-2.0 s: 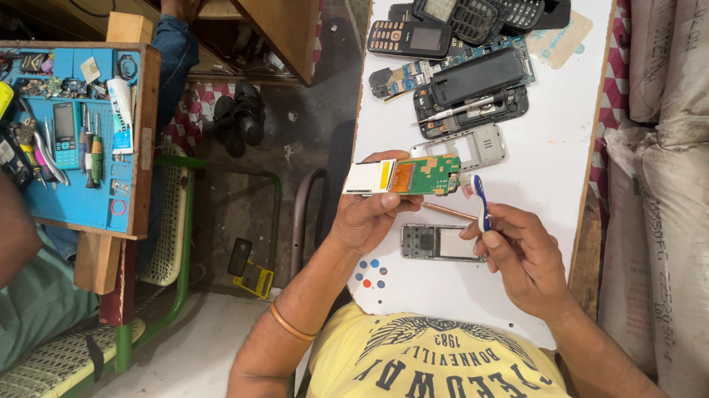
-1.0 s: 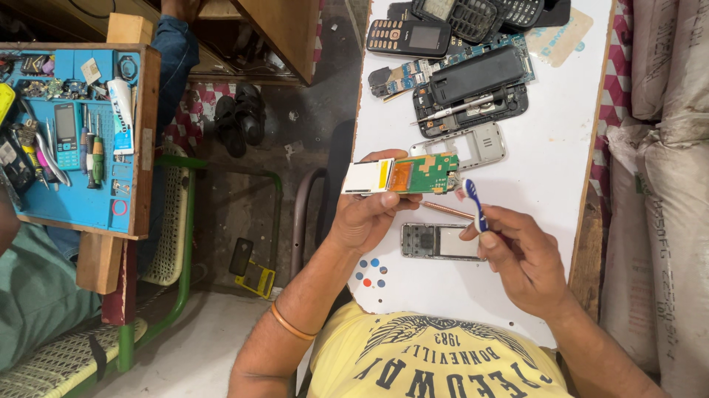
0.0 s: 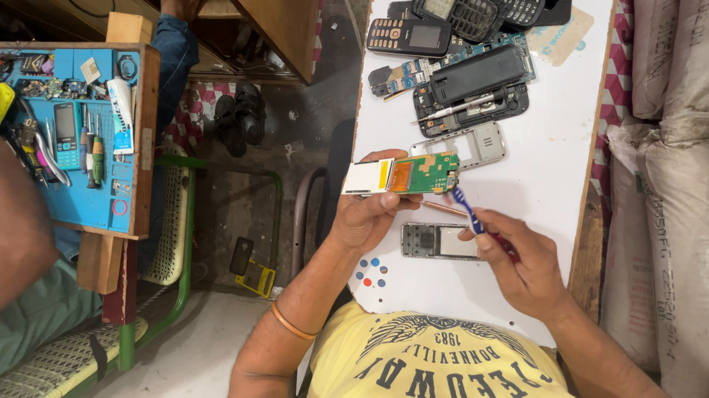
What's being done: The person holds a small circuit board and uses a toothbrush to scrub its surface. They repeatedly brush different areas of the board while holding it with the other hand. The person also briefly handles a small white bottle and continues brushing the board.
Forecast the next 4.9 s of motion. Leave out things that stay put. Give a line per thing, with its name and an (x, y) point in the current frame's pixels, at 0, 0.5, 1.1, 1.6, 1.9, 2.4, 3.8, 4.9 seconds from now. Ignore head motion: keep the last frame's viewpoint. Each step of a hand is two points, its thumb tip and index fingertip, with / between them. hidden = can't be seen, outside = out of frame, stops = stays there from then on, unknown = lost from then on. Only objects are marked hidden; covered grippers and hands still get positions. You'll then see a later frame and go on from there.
green phone circuit board with attached screen: (405, 175) (406, 176) (407, 180) (408, 182) (409, 185) (392, 184) (413, 173) (433, 164)
blue, white and pink toothbrush: (480, 226) (494, 224) (497, 226) (497, 230) (498, 231) (502, 237) (457, 165) (502, 141)
left hand: (392, 197)/(402, 154) (391, 199)/(402, 155) (395, 202)/(404, 158) (396, 205)/(405, 160) (394, 207)/(405, 163) (366, 201)/(394, 160) (413, 184)/(419, 179) (375, 164)/(418, 178)
right hand: (482, 241)/(478, 212) (496, 239)/(496, 210) (497, 237)/(496, 212) (496, 238)/(496, 213) (497, 240)/(497, 214) (501, 247)/(497, 222) (463, 202)/(457, 193) (498, 175)/(493, 173)

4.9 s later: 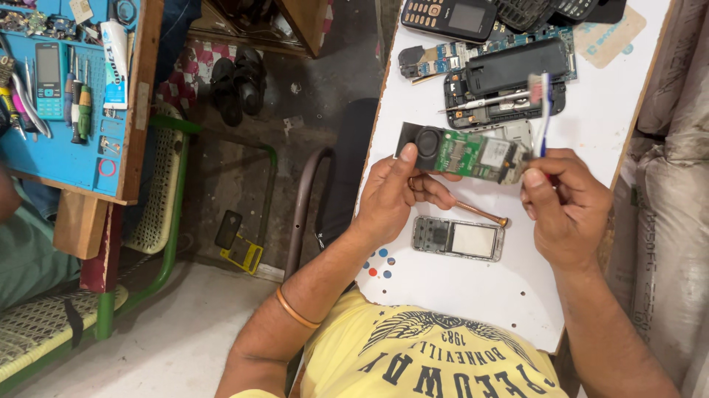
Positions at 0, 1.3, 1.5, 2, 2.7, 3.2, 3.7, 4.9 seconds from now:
green phone circuit board with attached screen: (465, 155) (436, 97) (434, 96) (421, 101) (442, 108) (493, 166) (497, 172) (487, 171)
blue, white and pink toothbrush: (543, 138) (578, 135) (582, 132) (588, 132) (569, 142) (583, 132) (565, 154) (543, 178)
left hand: (404, 148)/(446, 168) (410, 145)/(430, 136) (407, 146)/(426, 136) (403, 146)/(411, 117) (420, 154)/(429, 129) (447, 188)/(465, 168) (455, 185)/(458, 148) (443, 173)/(443, 133)
right hand: (534, 174)/(527, 171) (546, 169)/(544, 159) (550, 169)/(548, 159) (554, 165)/(552, 158) (543, 168)/(542, 161) (526, 176)/(555, 145) (527, 196)/(543, 192) (501, 204)/(524, 204)

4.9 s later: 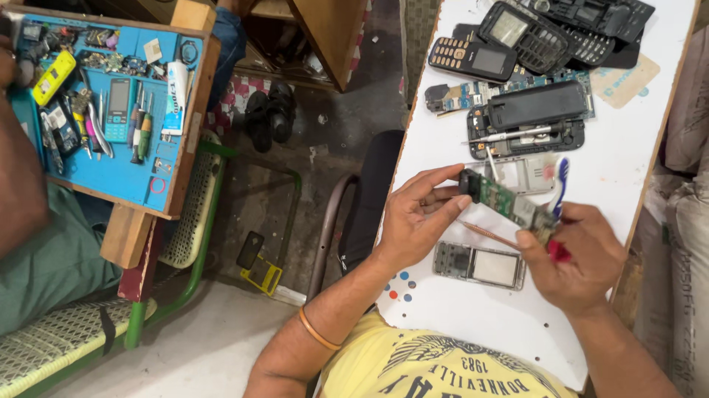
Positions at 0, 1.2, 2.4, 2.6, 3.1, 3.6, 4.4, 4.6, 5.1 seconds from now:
green phone circuit board with attached screen: (504, 201) (510, 206) (502, 239) (503, 242) (501, 234) (498, 238) (487, 245) (485, 240) (471, 227)
blue, white and pink toothbrush: (557, 210) (563, 190) (567, 183) (522, 192) (524, 201) (522, 199) (517, 189) (514, 193) (531, 184)
left hand: (463, 202)/(463, 166) (467, 199)/(460, 175) (471, 248)/(489, 202) (473, 251)/(492, 209) (476, 242)/(486, 218) (477, 230)/(485, 214) (467, 200)/(479, 194) (462, 196)/(475, 189) (448, 184)/(461, 179)
right hand: (517, 232)/(539, 233) (534, 228)/(548, 237) (527, 218)/(539, 198) (498, 238)/(513, 210) (498, 241)/(506, 217) (492, 245)/(505, 218) (516, 215)/(507, 210) (514, 221)/(505, 216) (501, 221)/(509, 200)

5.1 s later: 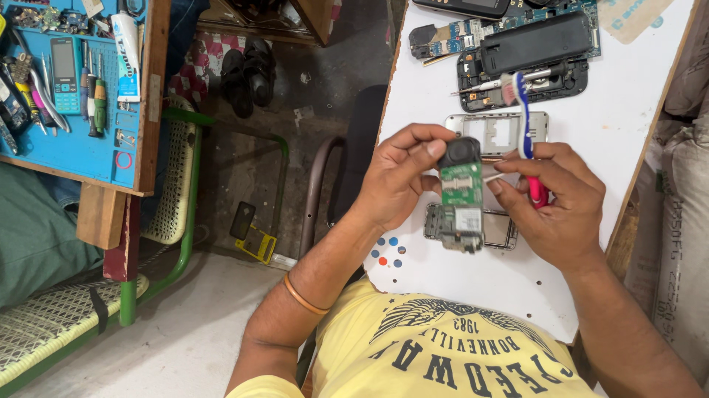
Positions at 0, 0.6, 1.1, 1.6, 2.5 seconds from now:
green phone circuit board with attached screen: (462, 192) (476, 194) (473, 188) (471, 178) (484, 183)
blue, white and pink toothbrush: (526, 142) (507, 146) (516, 141) (491, 182) (563, 132)
left hand: (436, 147)/(450, 140) (457, 176)/(463, 159) (449, 167)/(448, 144) (442, 148)/(434, 119) (464, 190)/(474, 171)
right hand: (494, 184)/(503, 161) (499, 193)/(500, 174) (496, 191)/(499, 161) (484, 222)/(479, 199) (505, 176)/(532, 146)

